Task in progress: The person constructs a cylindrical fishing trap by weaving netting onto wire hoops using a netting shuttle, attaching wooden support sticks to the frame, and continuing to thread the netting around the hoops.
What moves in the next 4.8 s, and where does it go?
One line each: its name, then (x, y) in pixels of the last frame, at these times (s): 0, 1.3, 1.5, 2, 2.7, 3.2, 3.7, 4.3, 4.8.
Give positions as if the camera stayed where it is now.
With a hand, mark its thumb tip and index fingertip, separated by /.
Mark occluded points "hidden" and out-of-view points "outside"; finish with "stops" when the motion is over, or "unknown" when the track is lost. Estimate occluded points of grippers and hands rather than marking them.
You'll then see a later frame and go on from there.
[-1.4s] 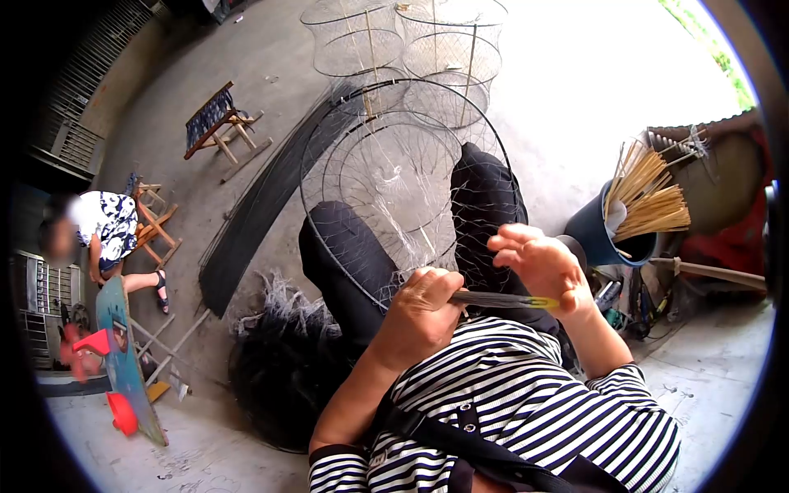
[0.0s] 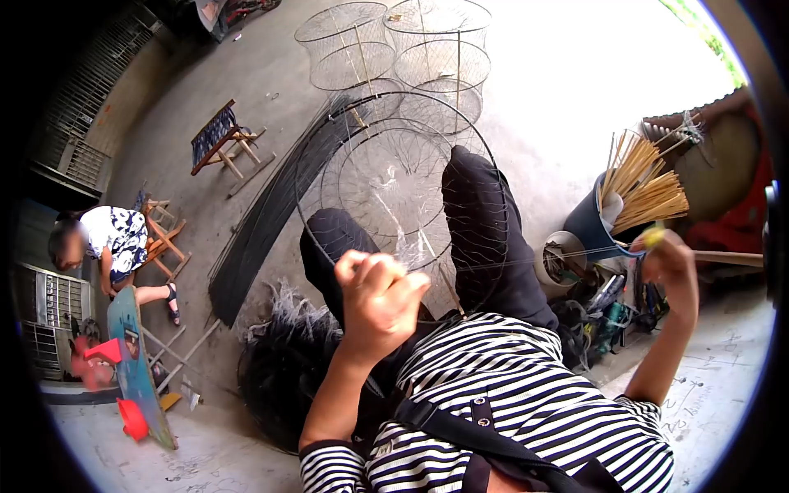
yellow netting shuttle: (648, 240) (370, 140) (313, 162) (368, 214) (644, 133) (393, 157) (367, 152) (340, 172) (412, 199)
wire hoop fishing trap with netting: (402, 203) (379, 209) (378, 211) (371, 206) (386, 207) (378, 204) (381, 203) (386, 199) (372, 207)
left hand: (422, 286)/(421, 285) (423, 337)/(423, 332) (431, 332)/(433, 326) (396, 323)/(399, 317) (424, 320)/(429, 314) (422, 317)/(424, 316) (425, 318)/(428, 312) (422, 310)/(422, 305) (388, 298)/(390, 294)
right hand: (654, 267)/(647, 263) (388, 141)/(368, 130) (335, 178)/(316, 149) (387, 218)/(343, 196) (635, 147)/(623, 140) (429, 178)/(394, 148) (389, 171)/(366, 142) (348, 168)/(340, 153) (400, 240)/(382, 211)

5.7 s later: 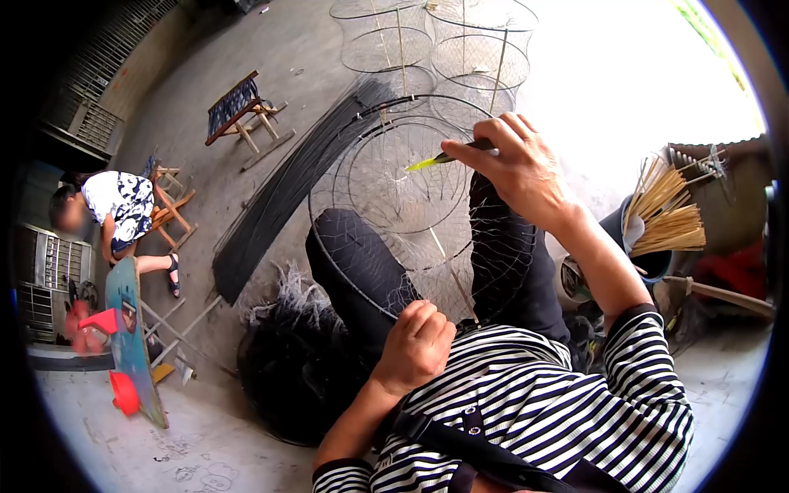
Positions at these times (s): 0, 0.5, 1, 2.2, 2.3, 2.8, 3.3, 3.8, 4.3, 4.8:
yellow netting shuttle: (444, 157) (430, 165) (420, 172) (444, 161) (447, 159) (443, 164) (444, 166) (448, 166) (495, 224) (514, 283)
wire hoop fishing trap with netting: (419, 207) (416, 208) (417, 214) (424, 216) (424, 216) (423, 217) (424, 217) (424, 219) (423, 217) (428, 228)
left hand: (447, 331)/(449, 329) (443, 333)/(446, 330) (450, 332)/(454, 329) (472, 342)/(476, 334) (472, 342)/(476, 334) (473, 343)/(476, 336) (475, 343)/(478, 337) (476, 344)/(478, 339) (439, 319)/(442, 316) (463, 289)/(465, 286)
right hand: (478, 163)/(447, 147) (446, 160)/(429, 152) (431, 173)/(413, 158) (459, 153)/(460, 147) (460, 153)/(461, 146) (457, 156)/(457, 149) (457, 155)/(457, 150) (460, 158)/(458, 152) (445, 196)/(448, 177) (491, 270)/(480, 246)

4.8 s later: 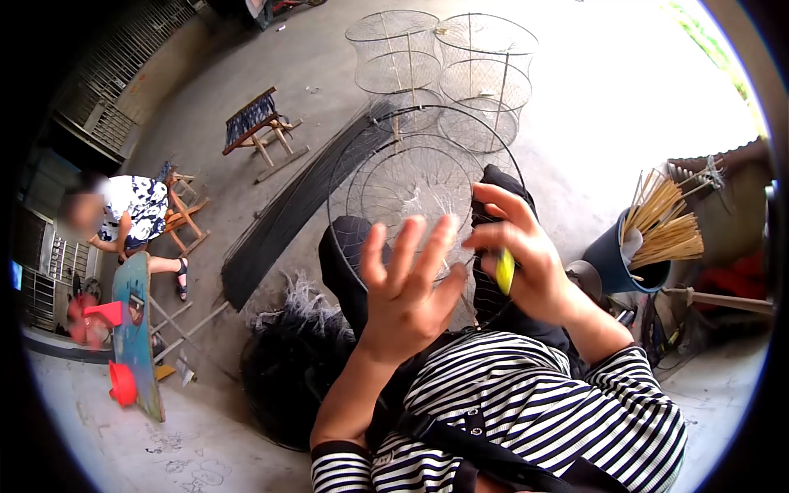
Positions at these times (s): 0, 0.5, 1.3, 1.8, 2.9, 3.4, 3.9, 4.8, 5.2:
yellow netting shuttle: (504, 265) (631, 171) (453, 202) (412, 196) (693, 178) (465, 185) (451, 192) (458, 252) (616, 338)
left hand: (461, 276)/(462, 272) (457, 314)/(461, 311) (463, 324)/(466, 320) (476, 324)/(477, 321) (462, 316)/(464, 310) (462, 322)/(462, 317) (464, 323)/(465, 318) (462, 304)/(463, 299) (485, 295)/(487, 291)
right hand: (484, 255)/(473, 232) (604, 191)/(605, 168) (477, 216)/(457, 193) (426, 214)/(415, 181) (680, 178)/(663, 176) (493, 192)/(472, 175) (463, 194)/(451, 182) (466, 256)/(436, 209) (596, 317)/(581, 303)

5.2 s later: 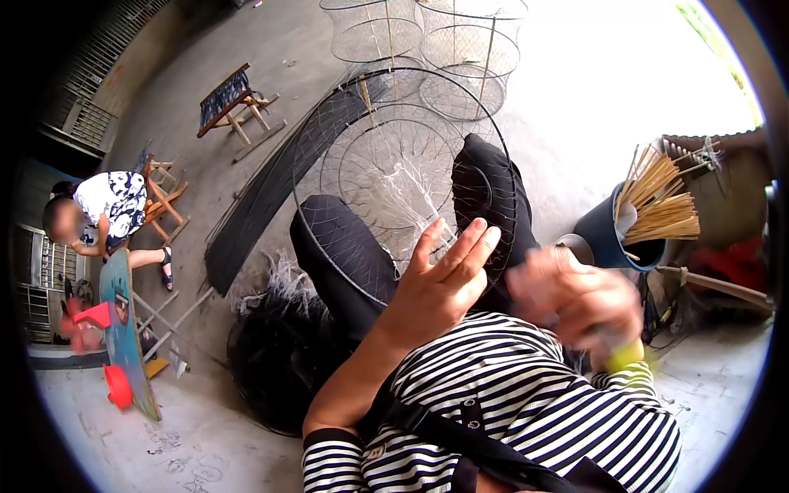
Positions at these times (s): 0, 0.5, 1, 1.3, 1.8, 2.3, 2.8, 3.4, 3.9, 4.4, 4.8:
yellow netting shuttle: (616, 349) (479, 200) (452, 217) (450, 210) (429, 201) (433, 204) (470, 211) (732, 238) (480, 215) (465, 226) (464, 238)
left hand: (470, 282)/(471, 278) (443, 309)/(449, 304) (450, 316)/(455, 310) (451, 317)/(455, 311) (456, 317)/(458, 310) (467, 316)/(470, 311) (443, 303)/(444, 299) (471, 292)/(475, 287) (461, 318)/(462, 312) (462, 326)/(464, 320) (464, 327)/(466, 321)
right hand: (595, 322)/(579, 306) (513, 208)/(498, 184) (482, 238)/(464, 208) (482, 236)/(461, 204) (452, 218)/(440, 196) (456, 214)/(446, 192) (474, 194)/(459, 173) (717, 240)/(701, 240) (503, 225)/(489, 194) (489, 236)/(471, 207) (494, 250)/(473, 220)

